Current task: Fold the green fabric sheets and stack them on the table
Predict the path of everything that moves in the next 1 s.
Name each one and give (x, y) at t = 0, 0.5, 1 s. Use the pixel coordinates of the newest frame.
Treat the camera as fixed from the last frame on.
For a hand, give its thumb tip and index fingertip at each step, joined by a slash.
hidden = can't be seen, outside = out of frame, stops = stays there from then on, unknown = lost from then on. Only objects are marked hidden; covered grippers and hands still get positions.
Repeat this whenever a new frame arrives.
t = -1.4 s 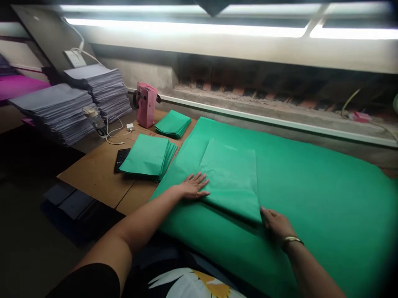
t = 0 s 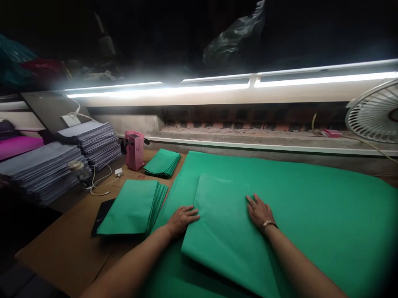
folded green fabric sheet: (227, 228) (225, 277) (226, 240)
left hand: (193, 227)/(199, 218) (184, 267)/(189, 264) (191, 226)/(188, 215)
right hand: (252, 205)/(249, 198) outside/(262, 286) (266, 266)/(277, 289)

